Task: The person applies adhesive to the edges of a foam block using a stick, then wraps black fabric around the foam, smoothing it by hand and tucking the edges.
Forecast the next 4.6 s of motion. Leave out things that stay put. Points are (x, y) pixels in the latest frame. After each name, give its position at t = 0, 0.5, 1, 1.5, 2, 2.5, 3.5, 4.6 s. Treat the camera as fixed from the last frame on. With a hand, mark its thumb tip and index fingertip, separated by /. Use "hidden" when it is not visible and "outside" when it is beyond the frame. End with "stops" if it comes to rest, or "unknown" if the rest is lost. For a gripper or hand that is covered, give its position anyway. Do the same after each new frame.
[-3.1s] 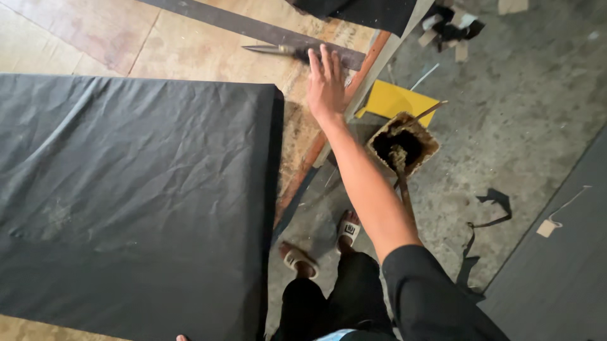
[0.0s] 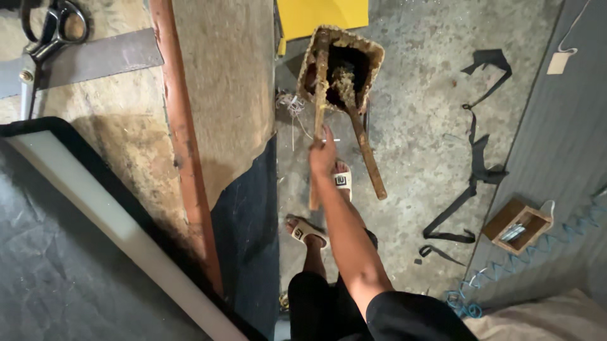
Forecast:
foam block wrapped in black fabric: hidden hidden outside outside outside outside (26, 327) (49, 319)
long thin wooden glue stick: (320, 114) (310, 116) (348, 165) (252, 280) (194, 267) (159, 193) (279, 322) outside
right hand: (316, 135)/(319, 131) (309, 135)/(305, 130) (340, 195)/(337, 191) (297, 288)/(290, 254) (252, 271)/(243, 237) (214, 222)/(206, 207) (322, 310)/(308, 283) (359, 324)/(341, 306)

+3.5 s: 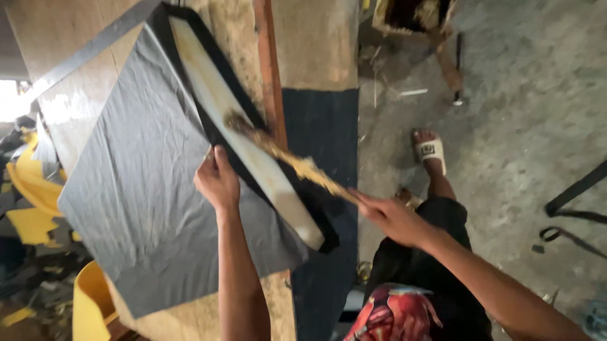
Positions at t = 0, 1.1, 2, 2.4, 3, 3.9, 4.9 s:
foam block wrapped in black fabric: (175, 175) (186, 176) (189, 177) (186, 178) (141, 185) (129, 197) (137, 217)
long thin wooden glue stick: (308, 170) (340, 197) (369, 225) (322, 167) (284, 139) (389, 21) (406, 38)
left hand: (217, 148)/(213, 154) (218, 143)/(222, 155) (218, 141)/(225, 156) (226, 146)/(228, 154) (206, 165)/(209, 162) (249, 157)/(236, 139) (263, 201)/(253, 181)
right hand: (371, 218)/(362, 199) (410, 239)/(395, 226) (443, 260)/(421, 238) (381, 197)/(370, 179) (343, 158)/(336, 142) (421, 66)/(410, 64) (432, 56)/(429, 48)

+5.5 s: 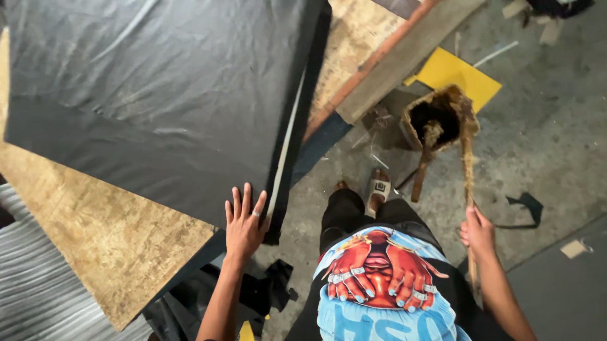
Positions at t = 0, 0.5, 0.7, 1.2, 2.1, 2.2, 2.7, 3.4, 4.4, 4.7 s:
foam block wrapped in black fabric: (161, 90) (155, 91) (154, 88) (159, 126) (179, 124) (168, 119) (170, 172) (204, 166) (195, 167) (189, 175)
long thin wooden glue stick: (469, 180) (457, 210) (451, 216) (459, 245) (462, 174) (455, 156) hidden hidden hidden hidden
left hand: (267, 219)/(262, 191) (253, 136)/(241, 113) (283, 112)/(287, 85) (296, 83)/(306, 62) (277, 203)/(261, 180) (271, 215)/(253, 194) (209, 264)/(183, 253) (230, 276)/(237, 271) (226, 280)/(221, 272) (208, 287)/(204, 282)
right hand: (469, 208)/(465, 201) (457, 238)/(452, 241) (442, 255)/(443, 248) (438, 289)/(445, 279) (464, 182)/(474, 172) (458, 167)/(468, 159) (303, 196)/(301, 194) (256, 202)/(264, 201) (250, 224)/(245, 217) (270, 165)/(271, 165)

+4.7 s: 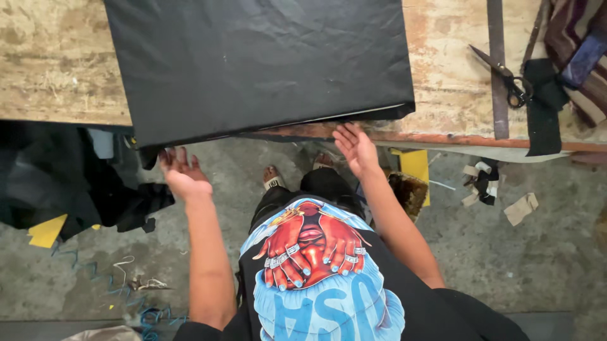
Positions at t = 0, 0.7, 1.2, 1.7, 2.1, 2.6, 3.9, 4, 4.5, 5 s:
foam block wrapped in black fabric: (261, 47) (251, 51) (238, 49) (264, 43) (233, 17) (275, 18) (286, 43) (288, 43) (277, 52) (269, 57)
left hand: (176, 160)/(172, 151) (289, 143)/(296, 136) (221, 160)/(219, 148) (180, 166)/(163, 154) (238, 169)/(211, 152) (252, 170)/(230, 153) (167, 166)/(167, 145) (185, 159)/(174, 146) (183, 147)/(171, 141) (178, 158)/(163, 148)
right hand: (354, 128)/(344, 124) (384, 130)/(378, 122) (376, 148)/(368, 130) (384, 149)/(378, 134) (431, 127)/(425, 113) (400, 127)/(419, 116) (375, 152)/(400, 134) (377, 152)/(402, 136) (386, 149)/(405, 132) (374, 152)/(384, 136)

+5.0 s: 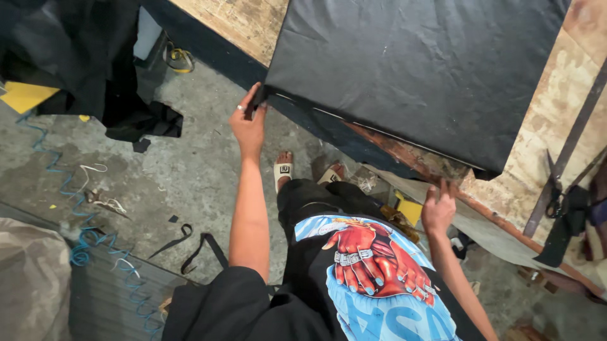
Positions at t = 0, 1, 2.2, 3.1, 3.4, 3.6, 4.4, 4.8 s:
foam block wrapped in black fabric: (413, 62) (378, 55) (412, 47) (420, 45) (397, 39) (391, 42) (527, 34) (527, 34)
left hand: (264, 101)/(257, 84) (260, 133)/(253, 123) (280, 110)/(259, 85) (278, 116)/(259, 82) (268, 112)/(256, 88) (262, 102)/(253, 93) (432, 79)/(431, 55) (472, 114)/(498, 95)
right hand: (430, 185)/(442, 176) (244, 126)/(237, 126) (431, 188)/(429, 176) (455, 199)/(460, 186) (481, 201)/(486, 191) (497, 190)/(499, 182) (474, 203)/(474, 197) (475, 199)/(479, 193)

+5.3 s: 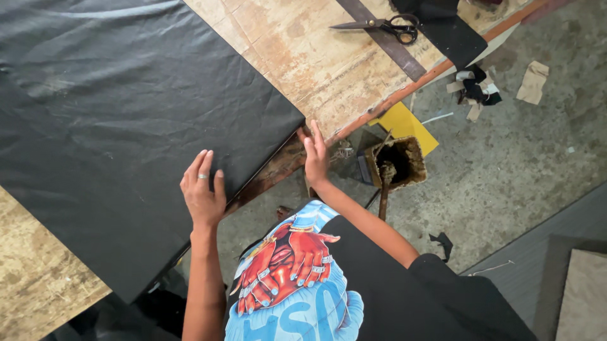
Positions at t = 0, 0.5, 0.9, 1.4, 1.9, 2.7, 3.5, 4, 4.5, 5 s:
foam block wrapped in black fabric: (119, 123) (119, 123) (119, 123) (119, 123) (119, 123) (119, 123) (119, 123) (181, 21) (136, 179) (65, 213)
left hand: (218, 172)/(208, 152) (221, 173)/(211, 153) (220, 174)/(212, 155) (222, 165)/(215, 149) (218, 150)/(213, 137) (459, 3)/outside (306, 33)/(304, 19) (261, 103)/(257, 86) (201, 279)/(178, 288) (183, 286)/(149, 300)
right hand: (314, 137)/(319, 121) (321, 138)/(324, 123) (313, 135)/(319, 120) (337, 148)/(343, 123) (338, 147)/(337, 133) (467, 61)/(477, 57) (468, 57)/(476, 52) (463, 59)/(471, 54) (359, 75)/(350, 64) (237, 111)/(226, 88)

